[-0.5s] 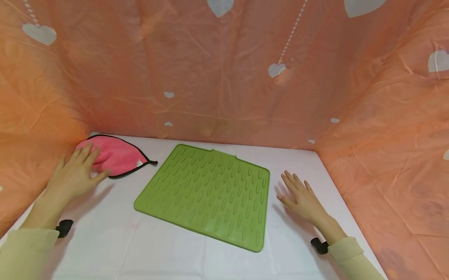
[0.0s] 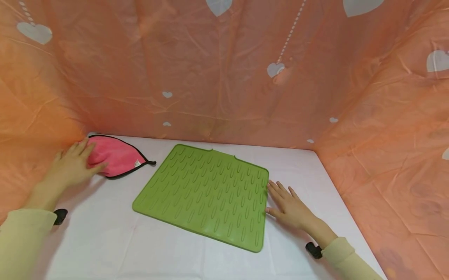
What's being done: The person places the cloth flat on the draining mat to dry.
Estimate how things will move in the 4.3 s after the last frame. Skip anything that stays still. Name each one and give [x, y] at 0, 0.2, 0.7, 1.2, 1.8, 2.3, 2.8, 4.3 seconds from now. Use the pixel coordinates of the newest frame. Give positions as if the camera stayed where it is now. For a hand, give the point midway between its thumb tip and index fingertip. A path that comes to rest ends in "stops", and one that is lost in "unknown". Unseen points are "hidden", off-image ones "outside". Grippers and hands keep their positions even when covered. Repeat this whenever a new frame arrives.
pink cloth with black trim: [114, 156] [114, 156] [114, 156] [112, 155] [114, 157] [120, 150] [135, 139] [207, 191]
left hand: [97, 154] [97, 152] [101, 154] [111, 161] [110, 162] [107, 152] [121, 143] [202, 196]

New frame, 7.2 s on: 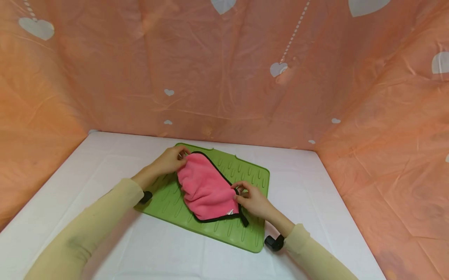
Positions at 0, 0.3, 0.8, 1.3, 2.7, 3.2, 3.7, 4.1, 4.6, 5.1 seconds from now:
pink cloth with black trim: [206, 187] [209, 183] [213, 177] [212, 176] [214, 175] [213, 174] [213, 172] stops
left hand: [185, 157] [183, 153] [182, 153] [184, 156] [187, 178] [192, 190] [191, 185] [189, 177] [188, 168] [189, 169]
right hand: [230, 193] [237, 186] [245, 172] [242, 163] [226, 185] [215, 201] [218, 195] [227, 183] [238, 172] [236, 176]

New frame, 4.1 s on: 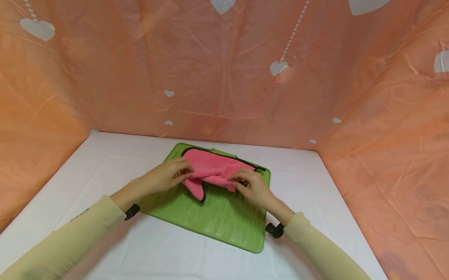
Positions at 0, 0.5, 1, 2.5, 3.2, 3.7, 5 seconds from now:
pink cloth with black trim: [213, 170] [211, 169] [213, 170] [209, 170] [209, 171] [210, 174] [209, 183]
left hand: [189, 177] [188, 168] [190, 169] [186, 206] [181, 199] [173, 192] [161, 200]
right hand: [227, 183] [238, 172] [236, 176] [227, 193] [230, 189] [235, 189] [229, 221]

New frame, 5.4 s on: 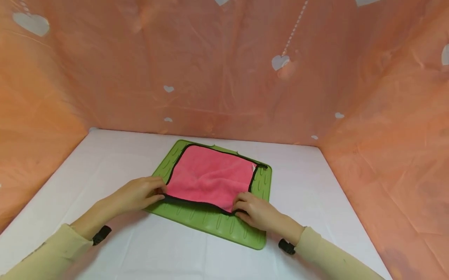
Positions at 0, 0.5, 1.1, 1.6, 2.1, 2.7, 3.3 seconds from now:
pink cloth with black trim: [210, 177] [208, 183] [206, 189] stops
left hand: [162, 197] [154, 201] [152, 214] [164, 194] [182, 151] [187, 152] [187, 150]
right hand: [231, 214] [231, 226] [230, 238] [238, 209] [253, 167] [249, 168] [252, 163]

